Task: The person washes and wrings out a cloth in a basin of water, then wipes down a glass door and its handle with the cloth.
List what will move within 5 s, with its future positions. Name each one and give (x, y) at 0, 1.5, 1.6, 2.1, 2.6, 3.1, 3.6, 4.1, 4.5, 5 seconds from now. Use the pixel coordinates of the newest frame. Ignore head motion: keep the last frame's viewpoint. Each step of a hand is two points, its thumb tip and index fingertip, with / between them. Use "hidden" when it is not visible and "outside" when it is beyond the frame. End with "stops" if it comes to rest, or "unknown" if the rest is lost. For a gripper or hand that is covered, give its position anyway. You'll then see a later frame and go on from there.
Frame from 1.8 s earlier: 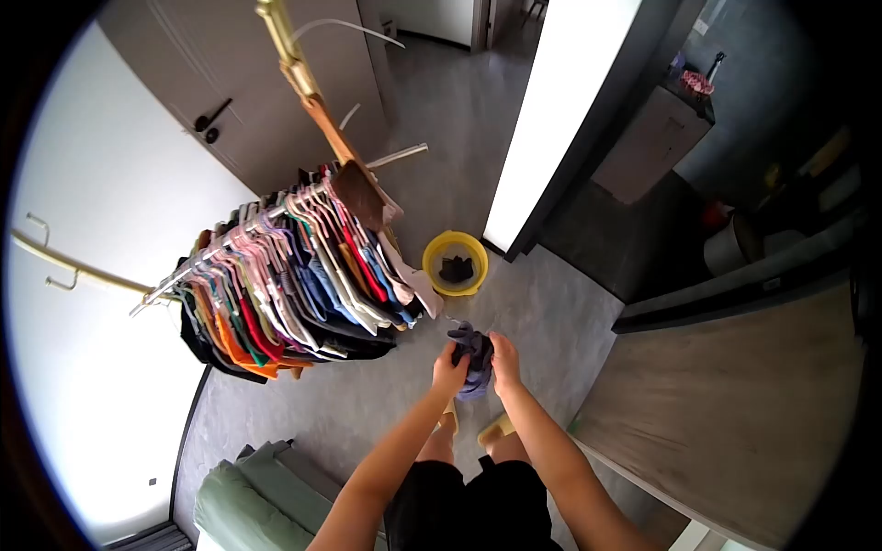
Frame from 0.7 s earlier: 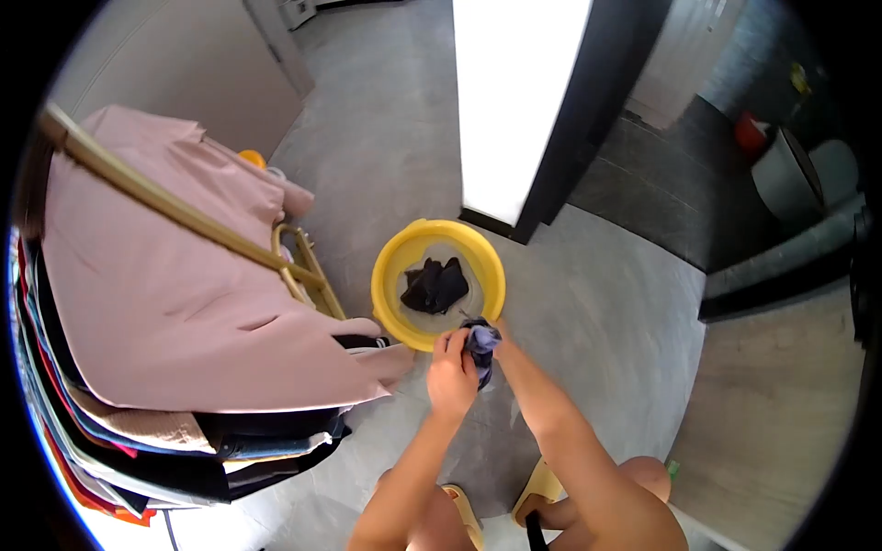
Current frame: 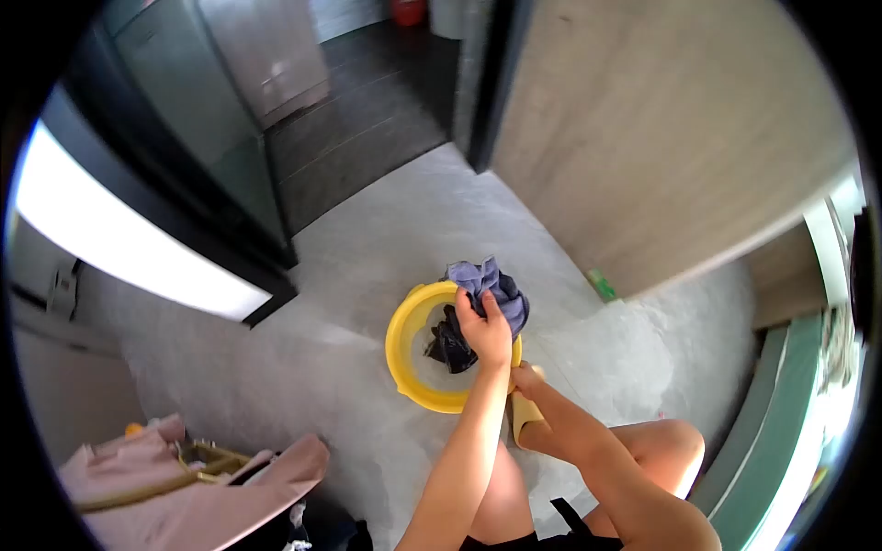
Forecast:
yellow plastic basin: (448, 347) (627, 394) stops
gray-purple cloth: (491, 292) (546, 386) stops
dark navy wet cloth: (449, 343) (449, 343) (620, 393) (610, 396) (611, 398) (616, 410) (611, 396) (608, 387) (619, 401) (612, 400)
left hand: (485, 293)/(466, 283) (637, 391)/(646, 379) (630, 397)/(647, 381) (636, 400)/(631, 396) (635, 395)/(637, 387) (644, 401)/(636, 405) (626, 379)/(607, 376) (625, 395)/(616, 380) (651, 406)/(643, 415) (625, 377)/(617, 378)
right hand: (499, 369)/(499, 364) (660, 413)/(667, 403) (655, 413)/(661, 400) (643, 392)/(626, 391) (640, 395)/(632, 391) (627, 399)/(617, 398) (648, 401)/(653, 393) (621, 395)/(614, 394) (633, 388)/(620, 393) (636, 401)/(648, 390)

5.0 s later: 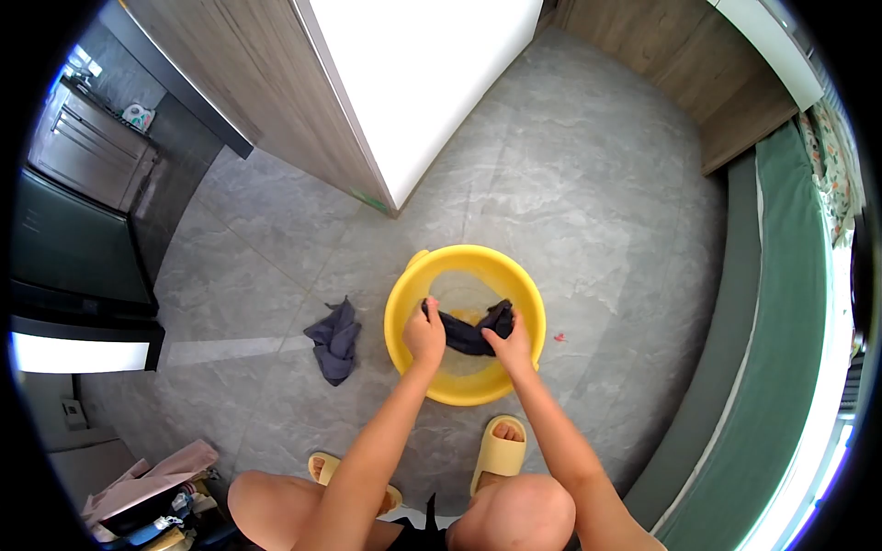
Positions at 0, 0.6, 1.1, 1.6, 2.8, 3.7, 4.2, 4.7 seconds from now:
dark navy wet cloth: (469, 332) (480, 316) (480, 335) (469, 324) (481, 338) (476, 354) stops
left hand: (431, 301)/(432, 305) (455, 330)/(457, 307) (506, 342)/(495, 350) (443, 302)/(431, 311) (461, 317)/(448, 311) (473, 304)/(484, 320) (491, 375)/(488, 368) (473, 346)/(472, 342)
right hand: (484, 329)/(509, 306) (478, 332)/(490, 315) (491, 312)/(479, 320) (491, 339)/(500, 307) (497, 336)/(489, 324) (494, 354)/(485, 340) (492, 348)/(487, 340) (467, 371)/(471, 368)

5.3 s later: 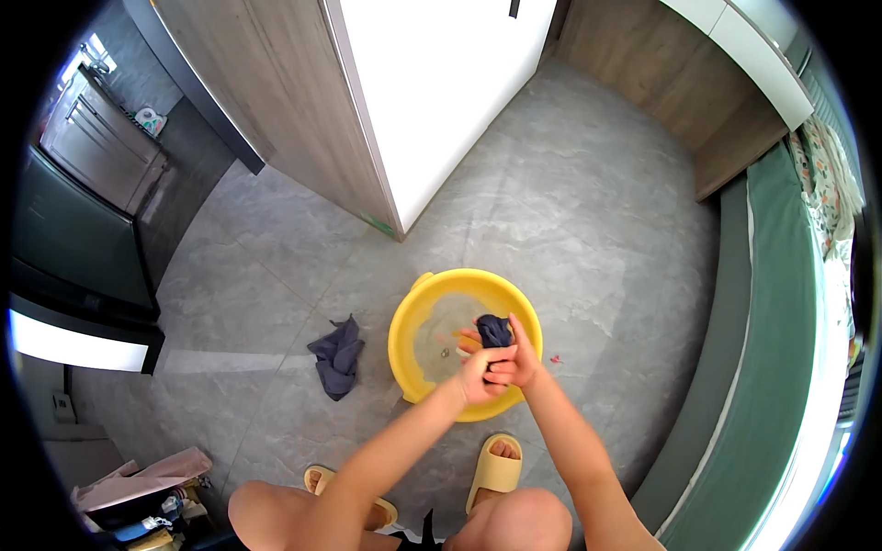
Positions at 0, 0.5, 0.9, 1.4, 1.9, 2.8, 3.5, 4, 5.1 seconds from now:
dark navy wet cloth: (495, 335) (527, 368) (478, 365) (468, 357) (513, 353) (482, 360) (521, 367) (481, 369) (474, 320)
left hand: (511, 346)/(507, 356) (538, 379)/(521, 385) (492, 366)/(490, 369) (478, 366)/(475, 370) (523, 364)/(517, 377) (495, 371)/(485, 374) (535, 375)/(519, 383) (494, 372)/(491, 375) (444, 296)/(450, 278)
right hand: (512, 315)/(475, 322) (502, 338)/(491, 331) (457, 334)/(465, 335) (460, 323)/(459, 327) (530, 337)/(491, 293) (479, 321)/(473, 323) (502, 320)/(499, 319) (462, 334)/(471, 339) (508, 310)/(497, 299)

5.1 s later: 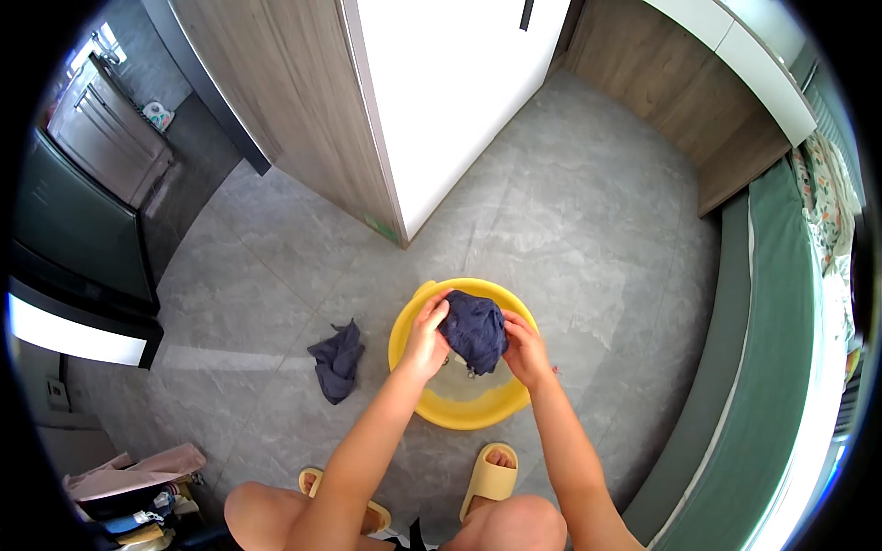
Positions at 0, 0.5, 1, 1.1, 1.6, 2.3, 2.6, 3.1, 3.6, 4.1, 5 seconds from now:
dark navy wet cloth: (474, 329) (482, 322) (478, 297) (495, 283) (602, 155) hidden hidden hidden hidden hidden hidden
left hand: (445, 304)/(452, 287) (451, 303)/(449, 294) (447, 286)/(444, 266) (444, 271)/(438, 252) (450, 28)/(452, 42) unknown
right hand: (507, 320)/(497, 309) (536, 333)/(528, 308) (525, 327)/(526, 305) (535, 322)/(538, 302) (752, 219)/(655, 198) unknown

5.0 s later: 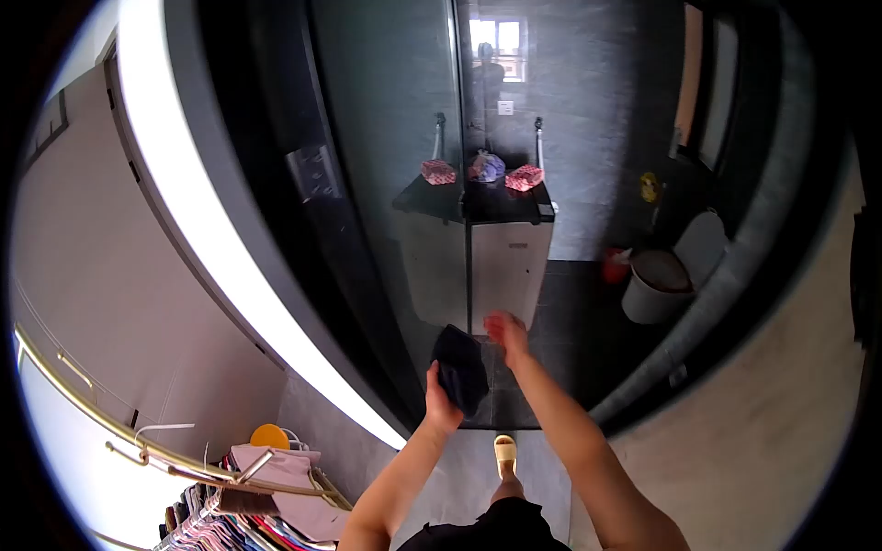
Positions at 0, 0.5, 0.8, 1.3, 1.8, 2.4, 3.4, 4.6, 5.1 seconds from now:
dark navy wet cloth: (460, 369) (471, 275) (476, 273) (520, 280) (483, 247) (499, 269) (617, 113) (516, 111) (406, 54)
frosted glass door: (393, 193) (304, 240) (308, 219) (395, 179) (456, 126) (422, 113) (410, 80) stops
left hand: (436, 361)/(463, 356) (450, 272)/(465, 268) (456, 269)/(472, 264) (499, 271)/(521, 270) (463, 223)/(493, 231) (459, 245)/(497, 242) (643, 148)/(652, 116) (521, 152)/(544, 122) (444, 89)/(456, 43)
right hand: (501, 311)/(491, 313) (471, 221)/(467, 225) (471, 217)/(472, 222) (556, 244)/(554, 248) (573, 268)/(571, 275) (576, 270)/(572, 276) (624, 313)/(596, 320) (601, 272)/(578, 281) (541, 272)/(519, 282)

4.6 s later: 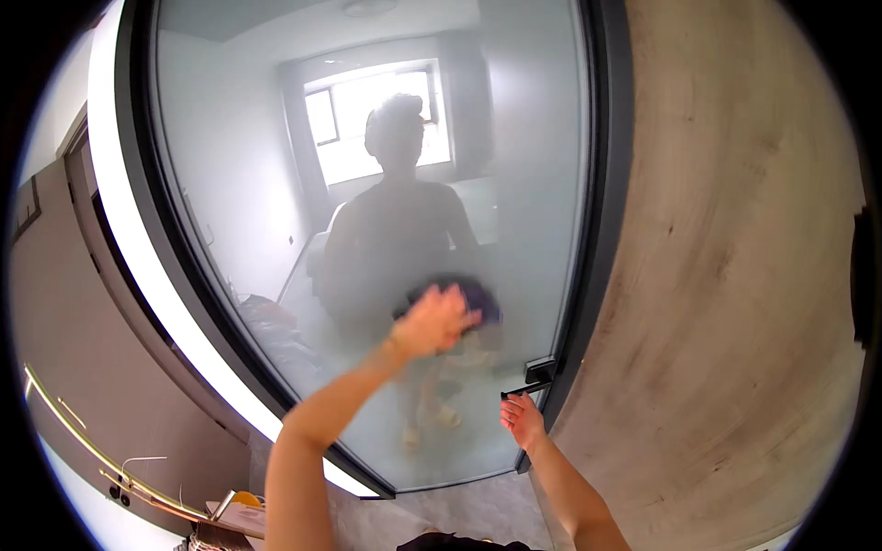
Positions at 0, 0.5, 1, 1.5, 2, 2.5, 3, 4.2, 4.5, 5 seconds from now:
dark navy wet cloth: (452, 304) (376, 273) (233, 196) (339, 386) (215, 243) (343, 410) (190, 276) (197, 192) (278, 88) (517, 118)
left hand: (453, 335)/(471, 311) (401, 300)/(408, 268) (263, 206)/(250, 170) (348, 403)/(348, 390) (245, 246)/(209, 223) (339, 421)/(345, 402) (195, 386)/(200, 371) (201, 369)/(208, 363) (244, 346)/(253, 342) (306, 338)/(312, 333)
right hand: (524, 393)/(508, 397) (478, 394)/(463, 398) (426, 401)/(414, 405) (407, 410)/(395, 414) (382, 402)/(372, 407) (359, 389)/(329, 390) (178, 289)/(185, 254) (188, 207)/(173, 181) (258, 102)/(259, 70) (491, 103)/(525, 77)

